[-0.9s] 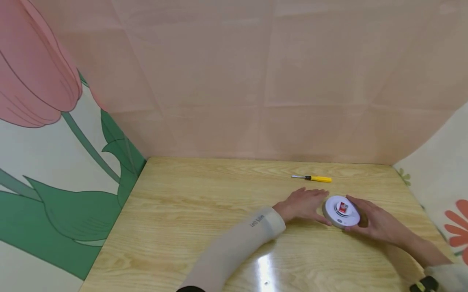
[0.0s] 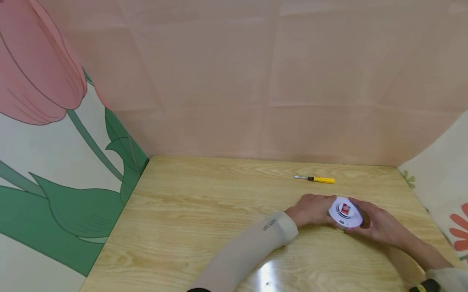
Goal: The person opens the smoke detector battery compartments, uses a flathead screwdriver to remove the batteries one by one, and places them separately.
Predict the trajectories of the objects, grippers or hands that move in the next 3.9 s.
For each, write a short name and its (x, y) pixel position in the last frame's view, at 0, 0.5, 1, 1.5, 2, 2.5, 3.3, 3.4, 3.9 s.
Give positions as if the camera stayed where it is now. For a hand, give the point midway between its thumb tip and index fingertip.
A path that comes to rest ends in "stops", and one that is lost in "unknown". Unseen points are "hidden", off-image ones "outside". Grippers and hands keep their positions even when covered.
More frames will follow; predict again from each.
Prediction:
round white smoke detector: (345, 213) (343, 211) (327, 205) (308, 199) (288, 192) (273, 188) (268, 188) stops
left hand: (348, 215) (345, 215) (331, 208) (311, 201) (292, 192) (278, 187) (273, 189) stops
right hand: (358, 214) (354, 214) (339, 208) (320, 201) (300, 193) (285, 190) (279, 189) (279, 188) (280, 183)

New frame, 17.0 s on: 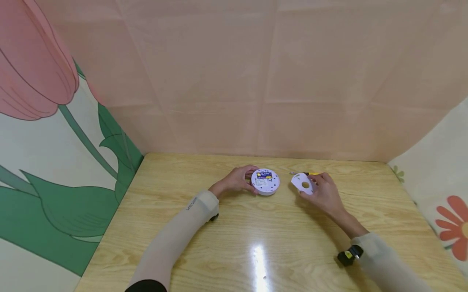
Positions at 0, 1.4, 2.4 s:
white cover plate: (303, 183) (335, 195) (344, 196)
right hand: (313, 186) (345, 198) (353, 199)

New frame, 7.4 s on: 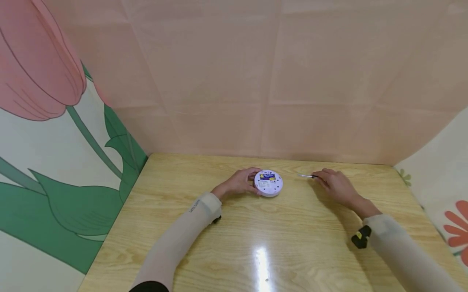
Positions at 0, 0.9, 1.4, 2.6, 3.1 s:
yellow-handled flathead screwdriver: (316, 177) (305, 169) (298, 170) (288, 174) (284, 173)
right hand: (322, 178) (313, 171) (307, 171) (300, 175) (299, 173)

